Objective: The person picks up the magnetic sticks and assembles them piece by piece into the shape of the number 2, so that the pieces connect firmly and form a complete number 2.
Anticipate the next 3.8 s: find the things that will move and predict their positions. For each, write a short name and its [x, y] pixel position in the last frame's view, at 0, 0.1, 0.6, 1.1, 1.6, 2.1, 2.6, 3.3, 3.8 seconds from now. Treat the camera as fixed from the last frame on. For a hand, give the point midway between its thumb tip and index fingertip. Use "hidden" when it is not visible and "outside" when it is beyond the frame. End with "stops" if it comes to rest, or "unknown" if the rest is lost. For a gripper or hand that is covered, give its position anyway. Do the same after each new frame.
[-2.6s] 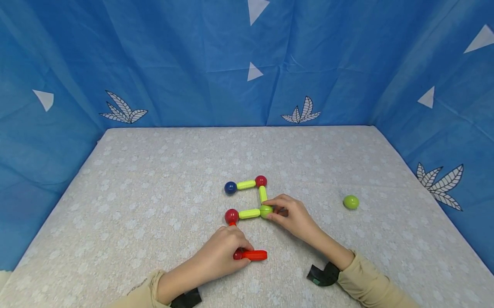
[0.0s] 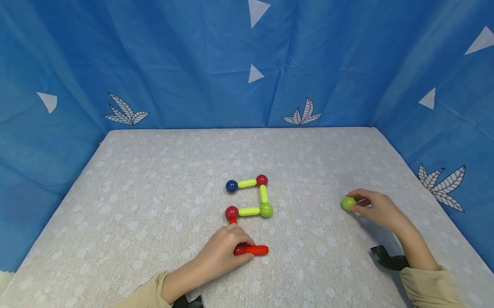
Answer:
green magnetic ball: [348, 204] [345, 204] [314, 210] [279, 237] [278, 243] [276, 247] [276, 248] [275, 248] hidden
left hand: [254, 255] [254, 255] [254, 254] [254, 254] [254, 254] [254, 253] [233, 194] [232, 183] unknown
right hand: [349, 204] [346, 205] [315, 213] [280, 239] [278, 246] [277, 251] stops

